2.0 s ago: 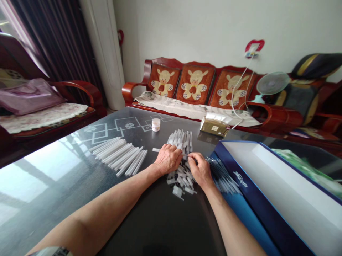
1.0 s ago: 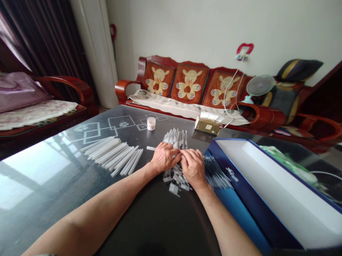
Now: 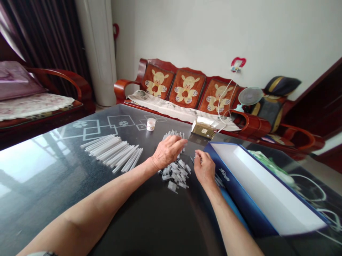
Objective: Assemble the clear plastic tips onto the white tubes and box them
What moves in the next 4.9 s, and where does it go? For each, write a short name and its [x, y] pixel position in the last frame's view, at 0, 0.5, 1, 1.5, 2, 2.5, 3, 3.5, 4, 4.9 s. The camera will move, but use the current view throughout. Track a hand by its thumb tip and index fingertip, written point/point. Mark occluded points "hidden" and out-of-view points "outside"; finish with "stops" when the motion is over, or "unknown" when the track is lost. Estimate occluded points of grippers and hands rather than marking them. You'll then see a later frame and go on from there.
white pen tube: [172, 142] [179, 149] [173, 152] [174, 153] [175, 152] [170, 153] [163, 148] [158, 140] [101, 130] hidden
clear plastic tip: hidden [193, 153] [184, 152] [185, 153] [186, 152] [193, 151] [185, 158] hidden hidden hidden
left hand: [182, 146]/[187, 142] [177, 147]/[178, 146] [181, 154]/[178, 153] [182, 154]/[179, 156] [183, 154]/[181, 155] [182, 152]/[179, 157] [172, 146]/[172, 151] [165, 139]/[166, 135] [113, 127]/[107, 124] [154, 147]/[154, 145]
right hand: [198, 156]/[195, 151] [196, 151]/[196, 152] [187, 151]/[188, 151] [188, 151]/[188, 151] [190, 149]/[189, 150] [196, 149]/[195, 149] [184, 157]/[183, 160] stops

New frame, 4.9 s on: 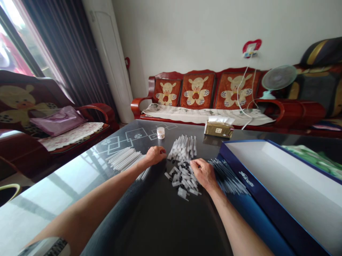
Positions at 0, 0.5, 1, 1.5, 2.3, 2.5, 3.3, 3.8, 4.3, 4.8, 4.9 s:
white pen tube: hidden hidden hidden [174, 148] [187, 156] [185, 164] [189, 163] stops
white pen tube: [146, 174] [146, 174] [146, 169] [155, 167] [155, 167] [155, 167] [144, 164] [142, 165] [142, 163] [142, 167] [142, 167]
left hand: [164, 154]/[164, 153] [168, 155]/[168, 151] [147, 166]/[159, 164] [173, 151]/[172, 147] [171, 160]/[179, 156] [173, 167]/[180, 164] [153, 163]/[156, 161] [151, 162]/[155, 160] [160, 158]/[163, 158] [195, 162]/[196, 156] [193, 163]/[193, 156]
right hand: [192, 161]/[191, 165] [192, 161]/[190, 165] [192, 161]/[190, 165] [192, 161]/[190, 165] [199, 156]/[195, 155] [198, 156]/[196, 156] [200, 155]/[199, 155] stops

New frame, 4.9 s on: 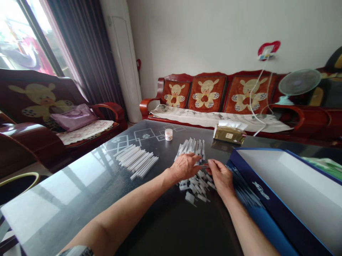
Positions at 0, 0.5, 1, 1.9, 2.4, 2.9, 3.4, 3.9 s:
white pen tube: [197, 166] [186, 161] [182, 162] stops
left hand: [203, 169]/[203, 161] [192, 163]/[194, 162] [193, 164]/[194, 161] [196, 165]/[196, 163] stops
right hand: [210, 160]/[209, 161] [209, 162]/[206, 162] [201, 163]/[200, 161] [201, 163]/[199, 163] stops

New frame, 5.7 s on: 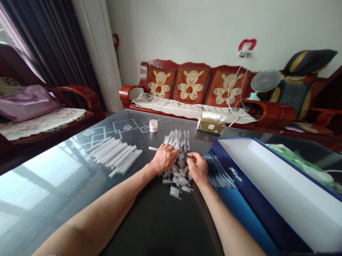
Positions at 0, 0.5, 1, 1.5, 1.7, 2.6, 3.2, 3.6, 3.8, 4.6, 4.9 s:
white pen tube: [164, 151] [164, 151] [161, 150] [162, 149] [164, 141] [170, 151] [173, 152] [172, 155] [174, 153] [171, 156] [171, 152]
thin pen refill: [184, 154] [186, 155] [187, 156] [214, 169] hidden hidden hidden hidden hidden hidden hidden
left hand: [177, 155]/[180, 153] [180, 156]/[180, 154] [179, 155]/[180, 152] [177, 152]/[182, 148] [180, 149]/[186, 146] [179, 152]/[178, 152] [181, 153]/[178, 153] [182, 153]/[179, 158] [182, 153]/[180, 157] [185, 153]/[180, 158] [183, 153]/[181, 155]
right hand: [189, 158]/[188, 155] [190, 154]/[188, 155] [189, 156]/[185, 155] [217, 164]/[217, 166] [205, 158]/[202, 155] [189, 149]/[191, 147] [189, 146]/[190, 148] [189, 147]/[188, 147] [191, 145]/[189, 146] [188, 147]/[188, 146] [188, 147]/[188, 148]

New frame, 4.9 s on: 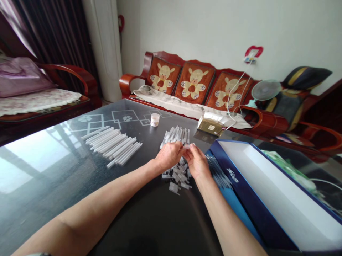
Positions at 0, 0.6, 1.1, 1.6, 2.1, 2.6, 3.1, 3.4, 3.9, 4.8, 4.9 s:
white pen tube: [174, 149] [165, 144] [164, 138] [133, 115] [106, 131] [105, 138] hidden hidden hidden hidden hidden
clear plastic tip: [187, 146] [187, 156] hidden hidden hidden hidden hidden hidden hidden hidden hidden
left hand: [186, 150]/[183, 152] [173, 141]/[173, 144] [171, 138]/[173, 135] [141, 116]/[142, 107] [119, 130]/[119, 130] [121, 149]/[124, 145] [136, 154]/[138, 152] [152, 145]/[153, 144] [157, 141]/[160, 138] [158, 138]/[161, 136] [163, 141]/[166, 140]
right hand: [191, 145]/[191, 146] [187, 156]/[185, 153] [188, 151]/[185, 153] [188, 151]/[185, 153] [188, 150]/[185, 153] [188, 151]/[185, 153] [188, 151]/[185, 153] [188, 151]/[185, 153] [188, 151]/[184, 153] [192, 150]/[187, 149] [192, 150]/[188, 146]

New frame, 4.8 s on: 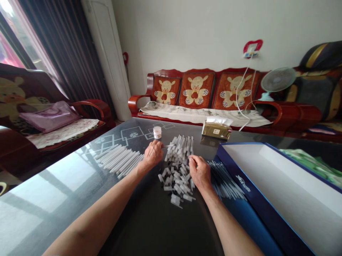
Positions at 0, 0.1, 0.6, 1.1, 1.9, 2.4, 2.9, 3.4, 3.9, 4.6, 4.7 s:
white pen tube: [158, 146] [162, 151] [173, 155] [168, 157] [166, 158] [166, 158] [166, 158] [166, 158] [166, 157] [165, 159] [162, 157]
left hand: [159, 150]/[162, 148] [164, 152]/[167, 151] [169, 157]/[173, 155] [182, 163]/[181, 161] [180, 162]/[178, 162] [180, 162]/[178, 162] [180, 163]/[178, 162] [179, 163]/[178, 162] [179, 162]/[177, 161] [178, 162]/[179, 160] [177, 160]/[178, 158]
right hand: [192, 159]/[188, 157] [192, 159]/[188, 155] [187, 161]/[184, 160] [187, 161]/[185, 164] [185, 162]/[183, 161] [184, 163]/[183, 161] [184, 163]/[182, 161] [184, 164]/[183, 161] [185, 165]/[183, 164] [185, 162]/[184, 162] [190, 160]/[188, 159]

